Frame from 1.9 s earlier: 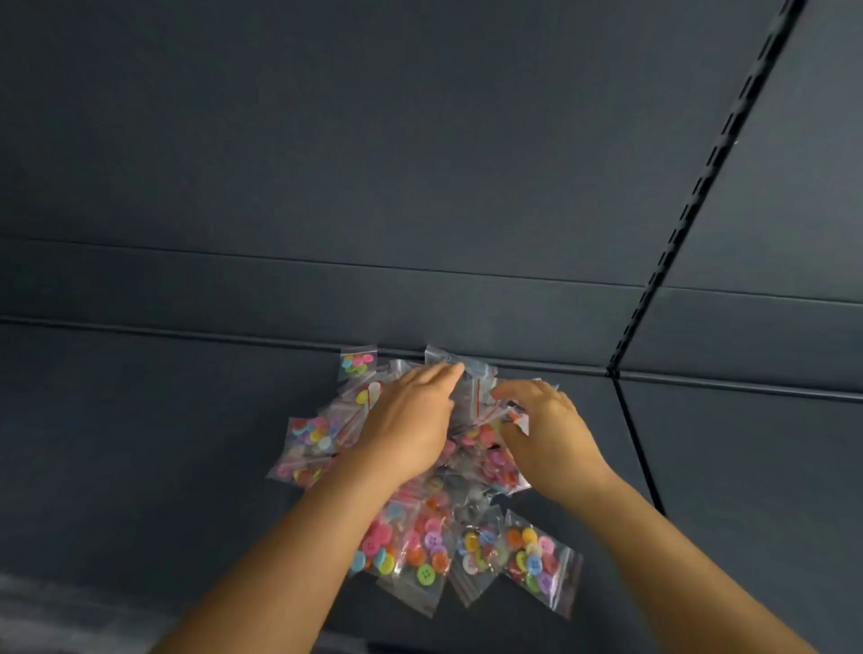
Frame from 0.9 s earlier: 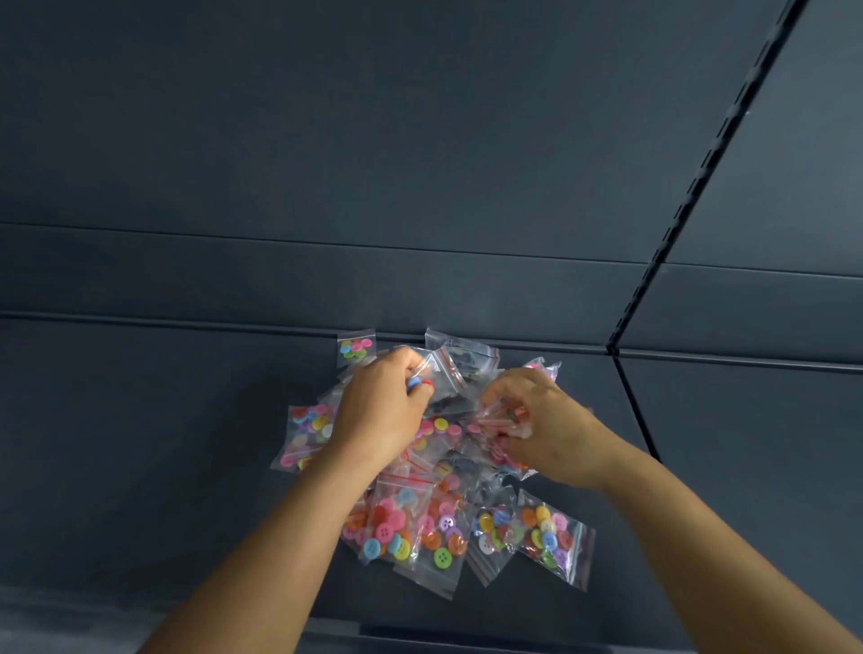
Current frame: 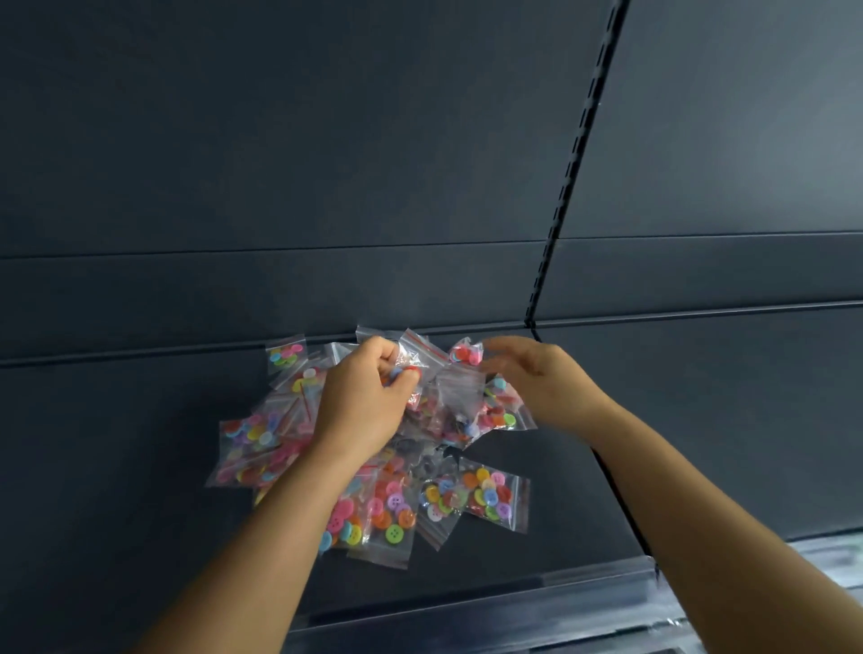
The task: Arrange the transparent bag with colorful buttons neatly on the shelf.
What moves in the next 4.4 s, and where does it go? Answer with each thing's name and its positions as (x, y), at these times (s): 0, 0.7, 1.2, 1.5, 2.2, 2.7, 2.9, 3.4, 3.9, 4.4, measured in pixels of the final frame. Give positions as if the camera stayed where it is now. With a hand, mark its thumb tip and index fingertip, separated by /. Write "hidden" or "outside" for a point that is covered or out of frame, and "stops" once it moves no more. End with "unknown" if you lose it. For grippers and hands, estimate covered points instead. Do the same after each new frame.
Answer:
clear bag of blue, pink and orange buttons: (415, 359) (493, 366) (536, 376) (615, 347) (622, 335) (599, 342) (591, 340) (594, 342) (593, 343) (582, 343)
clear bag of green and pink buttons: hidden (510, 403) (608, 368) (645, 353) (648, 328) (628, 342) (619, 344) (612, 341) stops
left hand: (412, 365)/(399, 356) (494, 374)/(477, 391) (538, 375)/(541, 375) (649, 350)/(624, 345) (645, 343)/(635, 338) (598, 328)/(585, 345) (595, 329)/(564, 317) (598, 342)/(585, 333) (597, 341)/(582, 330) (605, 356)/(578, 320)
right hand: (500, 358)/(484, 343) (522, 395)/(523, 396) (622, 367)/(615, 337) (646, 350)/(649, 336) (645, 328)/(642, 333) (643, 334)/(634, 323) (635, 334)/(629, 306) (621, 340)/(608, 335) (618, 339)/(604, 330) (616, 354)/(599, 319)

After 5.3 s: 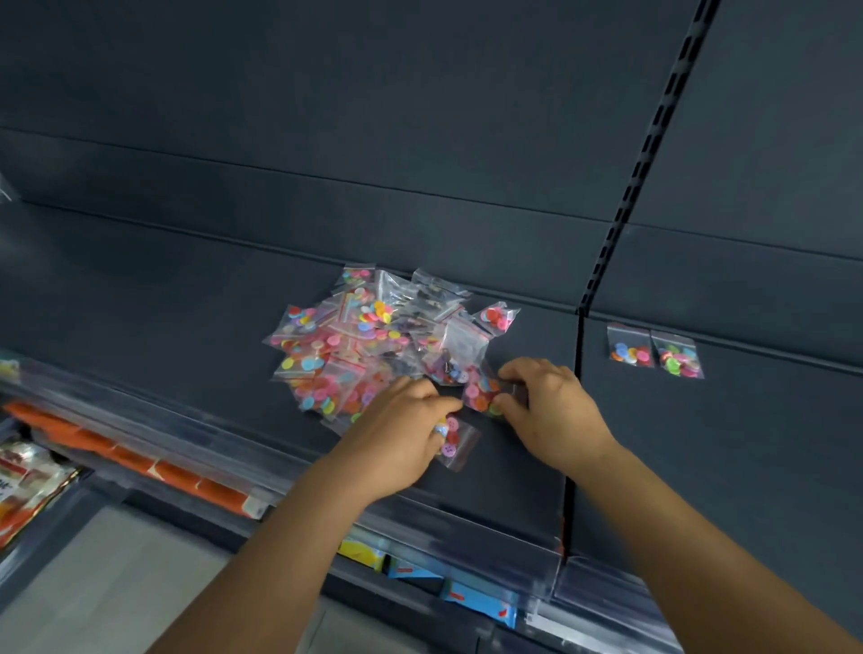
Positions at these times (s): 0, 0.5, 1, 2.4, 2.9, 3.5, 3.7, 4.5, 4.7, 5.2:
clear bag of multicolored buttons: (452, 440) (449, 398) (517, 397) (752, 375) (739, 371) (728, 358) (729, 358) (727, 366) stops
clear bag of multicolored buttons: (485, 394) (494, 398) (561, 391) (797, 384) (782, 385) (767, 375) (760, 375) (776, 377) stops
left hand: (445, 421)/(465, 386) (451, 405)/(446, 394) (538, 383)/(530, 385) (752, 354)/(744, 346) (734, 394)/(750, 366) (726, 379)/(731, 374) (724, 380)/(733, 370) (527, 406)/(513, 353) (447, 407)/(435, 354) (363, 402)/(363, 352)
right hand: (500, 395)/(499, 375) (511, 396)/(515, 396) (568, 364)/(561, 368) (825, 374)/(821, 370) (799, 396)/(779, 388) (781, 383)/(770, 382) (783, 382)/(769, 380) (541, 399)/(540, 348) (472, 402)/(470, 354) (399, 401)/(396, 370)

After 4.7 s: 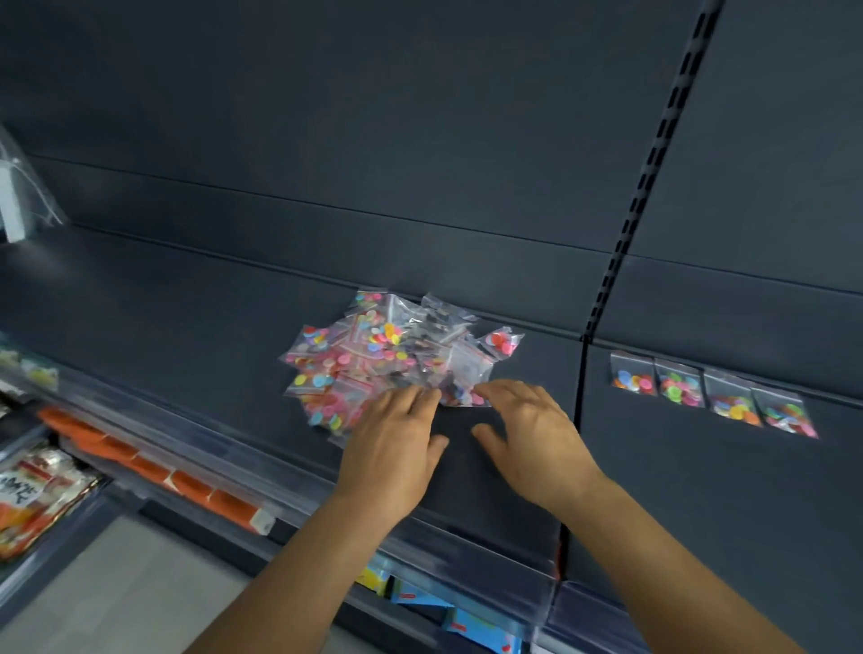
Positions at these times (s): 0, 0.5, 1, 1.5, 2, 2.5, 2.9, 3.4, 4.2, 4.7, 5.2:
clear bag of pink, blue and yellow buttons: hidden hidden hidden (332, 399) (471, 361) (576, 391) (626, 423) (636, 422) (648, 421) (643, 421) (639, 421)
clear bag of orange, purple and green buttons: (375, 435) (370, 438) (365, 442) (389, 391) (510, 381) (613, 427) (685, 436) (671, 440) (682, 428) (693, 433) (693, 433)
left hand: (449, 427)/(439, 375) (369, 419)/(371, 371) (354, 430)/(333, 374) (340, 398)/(317, 418) (495, 367)/(488, 379) (598, 399)/(595, 401) (632, 404)/(629, 404) (643, 426)/(644, 415) (654, 433)/(660, 409) (577, 430)/(584, 376) (399, 438)/(398, 390)
right hand: (473, 422)/(473, 376) (403, 419)/(402, 389) (374, 430)/(387, 404) (414, 393)/(408, 393) (498, 403)/(503, 397) (623, 403)/(616, 421) (702, 417)/(700, 421) (680, 447)/(664, 441) (684, 431)/(677, 422) (602, 433)/(609, 387) (420, 438)/(422, 392)

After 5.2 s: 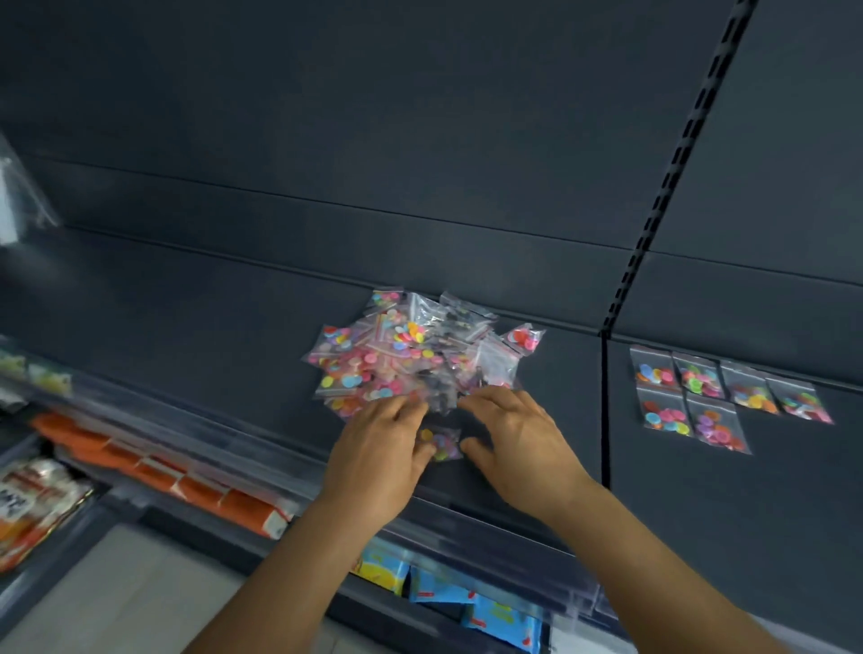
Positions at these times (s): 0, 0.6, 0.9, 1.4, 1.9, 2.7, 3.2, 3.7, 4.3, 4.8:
clear bag of pink and white buttons: (390, 404) (394, 403) (391, 399) (415, 385) (488, 361) (711, 423) (783, 439) (773, 431) (773, 436) (765, 435)
clear bag of multicolored buttons: (440, 444) (434, 403) (430, 413) (447, 392) (516, 380) (780, 441) (833, 456) (818, 451) (814, 446) (827, 450)
left hand: (436, 434)/(430, 387) (389, 410)/(389, 395) (393, 396)/(386, 395) (416, 389)/(412, 383) (495, 353)/(497, 360) (722, 397)/(729, 404) (787, 410)/(771, 389) (790, 446)/(785, 440) (791, 448)/(782, 417) (637, 434)/(624, 372)
right hand: (458, 433)/(455, 388) (434, 410)/(454, 417) (427, 407)/(447, 427) (449, 392)/(450, 398) (547, 405)/(549, 391) (796, 427)/(798, 443) outside (840, 464)/(822, 453) (837, 457)/(821, 446) (645, 445)/(656, 379)

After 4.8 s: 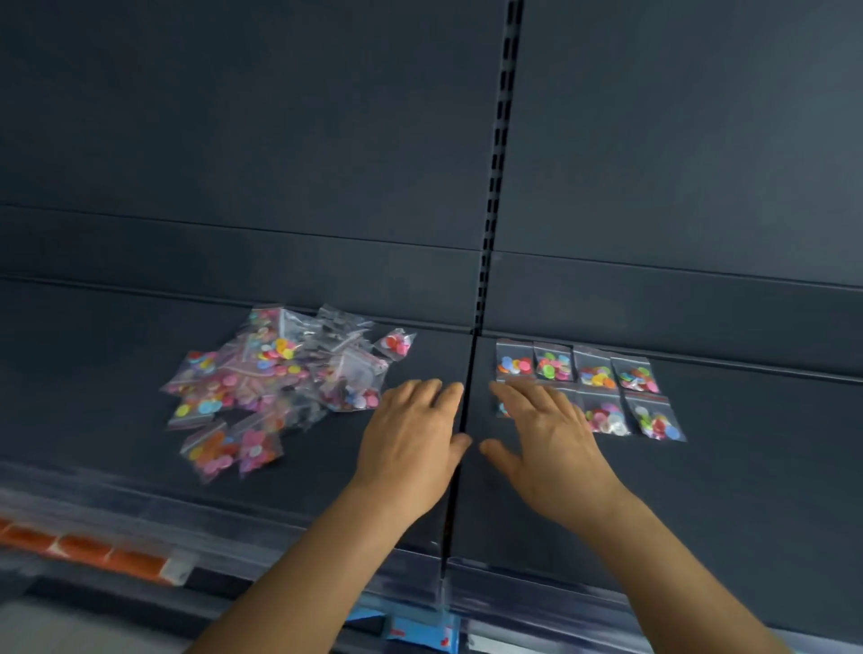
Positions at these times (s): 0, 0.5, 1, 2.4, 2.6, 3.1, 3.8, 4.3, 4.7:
clear bag of mostly orange buttons: (210, 452) (216, 450) (223, 448) (460, 445) (506, 458) (521, 456) (525, 452) (517, 450) (510, 449)
clear bag of mostly pink buttons: (258, 446) (253, 448) (249, 449) (525, 443) (559, 463) (561, 466) (562, 458) (569, 458) (569, 458)
left hand: (472, 425)/(461, 367) (271, 440)/(261, 385) (225, 450)/(211, 408) (461, 411)/(469, 425) (503, 424)/(508, 429) (528, 462)/(526, 434) (527, 459)/(530, 415) (396, 408)/(396, 356) (334, 388)/(328, 356)
right hand: (478, 435)/(490, 371) (294, 440)/(298, 384) (248, 439)/(255, 404) (537, 418)/(524, 436) (570, 437)/(565, 439) (554, 476)/(548, 450) (555, 462)/(549, 434) (420, 412)/(413, 369) (373, 413)/(348, 389)

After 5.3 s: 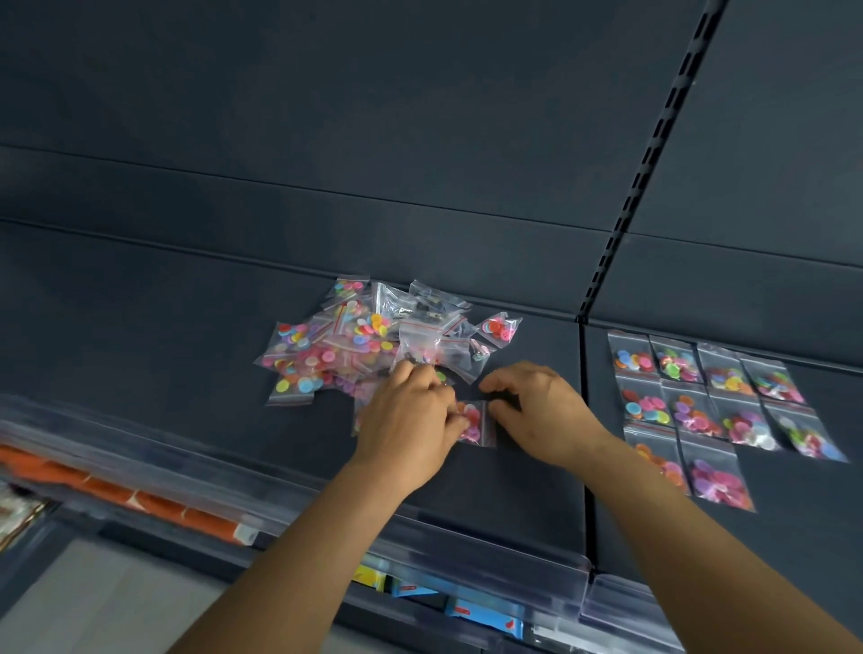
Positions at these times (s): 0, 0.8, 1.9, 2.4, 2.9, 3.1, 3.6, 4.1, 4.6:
clear bag of pink, white and blue buttons: (469, 422) (452, 383) (487, 381) (490, 379) (580, 416) (663, 438) (760, 483) (753, 478) (753, 477)
clear bag of red and pink buttons: (499, 329) (500, 351) (515, 395) (523, 400) (623, 441) (752, 465) (855, 503) (855, 505) (840, 495)
left hand: (473, 407)/(459, 397) (450, 369)/(446, 383) (497, 362)/(502, 365) (503, 364)/(508, 368) (605, 395)/(612, 404) (680, 404)/(701, 412) (803, 454)/(796, 447) (813, 500)/(803, 471) (814, 503)/(794, 472)
right hand: (494, 399)/(479, 391) (514, 334)/(502, 326) (513, 405)/(519, 391) (522, 407)/(524, 404) (634, 420)/(631, 436) (769, 433)/(765, 454) outside (860, 521)/(850, 524) (838, 503)/(820, 491)

